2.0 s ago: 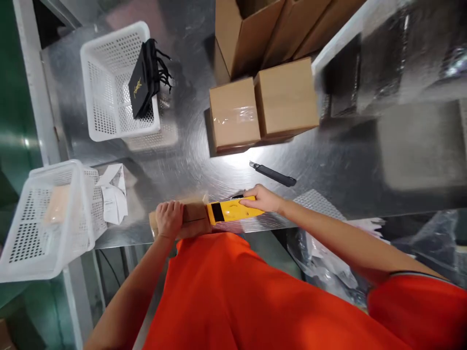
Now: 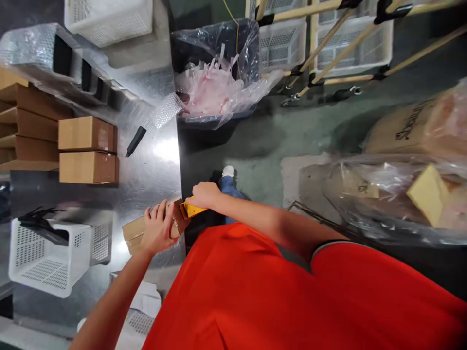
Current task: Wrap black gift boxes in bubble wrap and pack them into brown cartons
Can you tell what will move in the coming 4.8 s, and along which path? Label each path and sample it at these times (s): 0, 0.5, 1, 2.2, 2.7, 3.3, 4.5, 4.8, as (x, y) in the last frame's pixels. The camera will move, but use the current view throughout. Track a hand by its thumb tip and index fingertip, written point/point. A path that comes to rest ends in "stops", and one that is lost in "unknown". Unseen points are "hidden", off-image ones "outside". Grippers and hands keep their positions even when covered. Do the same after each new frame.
small taped brown carton: (153, 228) (157, 234) (159, 234) (136, 254) (136, 254) (136, 254) (150, 238) (134, 242)
yellow tape dispenser: (193, 208) (197, 209) hidden (176, 244) (163, 236) (167, 229) (189, 219) (151, 238)
left hand: (179, 235)/(174, 204) (182, 236)/(181, 212) (181, 237)/(182, 214) (149, 249)/(157, 249) (133, 244)/(138, 246) unknown
right hand: (187, 198)/(196, 195) (188, 198)/(195, 193) (215, 191)/(217, 191) (179, 241)/(200, 227) (161, 235)/(182, 222) (167, 227)/(184, 218) (192, 213)/(208, 208) (153, 232)/(168, 227)

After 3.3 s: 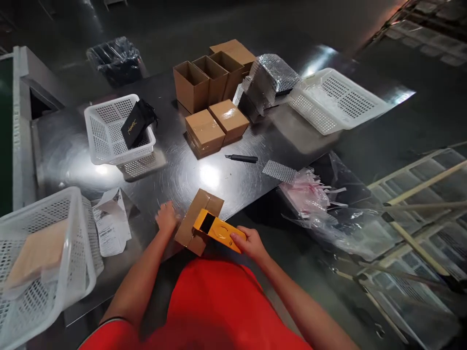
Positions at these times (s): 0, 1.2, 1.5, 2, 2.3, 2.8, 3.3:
small taped brown carton: (198, 220) (203, 218) (183, 202) (183, 199) (181, 196) (163, 177) (160, 178)
yellow tape dispenser: (220, 230) (235, 245) (198, 217) (209, 224) (215, 226) (184, 198) (189, 204)
right hand: (229, 233)/(240, 242) (246, 247)/(254, 257) (207, 217)/(215, 227) (215, 225)/(225, 237) (222, 225)/(230, 237) (190, 198)/(198, 208) (193, 202)/(199, 213)

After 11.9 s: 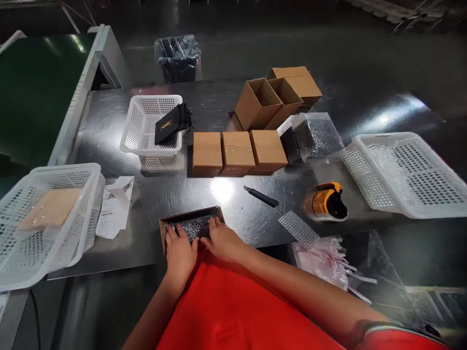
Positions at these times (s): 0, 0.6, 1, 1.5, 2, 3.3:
bubble wrap sheet: (194, 228) (191, 230) (201, 225) (203, 224) (205, 223) (207, 225)
left hand: (193, 236)/(178, 224) (183, 229)/(176, 227) (162, 234)/(161, 226) (161, 234)/(163, 228) stops

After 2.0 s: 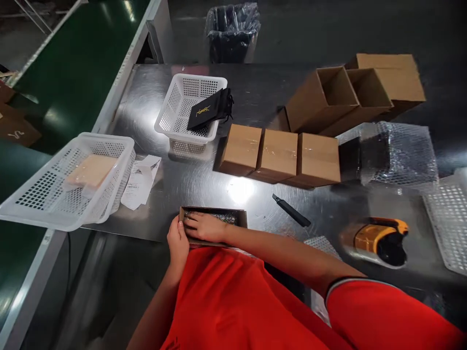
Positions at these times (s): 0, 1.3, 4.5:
bubble wrap sheet: (223, 221) (223, 222) (215, 226)
black gift bag with gold logo: (207, 109) (207, 109) (127, 143)
left hand: (179, 221)/(182, 215) (181, 221)/(183, 215) (119, 163)/(98, 159)
right hand: (188, 234)/(184, 231) (187, 227)/(185, 219) (217, 169)/(219, 155)

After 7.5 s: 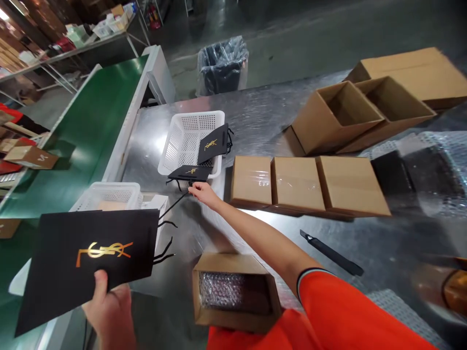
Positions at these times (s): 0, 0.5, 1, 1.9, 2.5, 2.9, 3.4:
open brown carton: (235, 294) (235, 294) (235, 294) (236, 294) (231, 287) (231, 278) (234, 279)
black gift bag with gold logo: hidden hidden (172, 292) (234, 290) (229, 305) (217, 289) (218, 289)
right hand: (186, 187)/(194, 193) (194, 196)/(192, 189) (231, 307)/(223, 220) (265, 312)/(259, 304) outside/(236, 333) (235, 295)/(223, 281) (236, 293)/(228, 281)

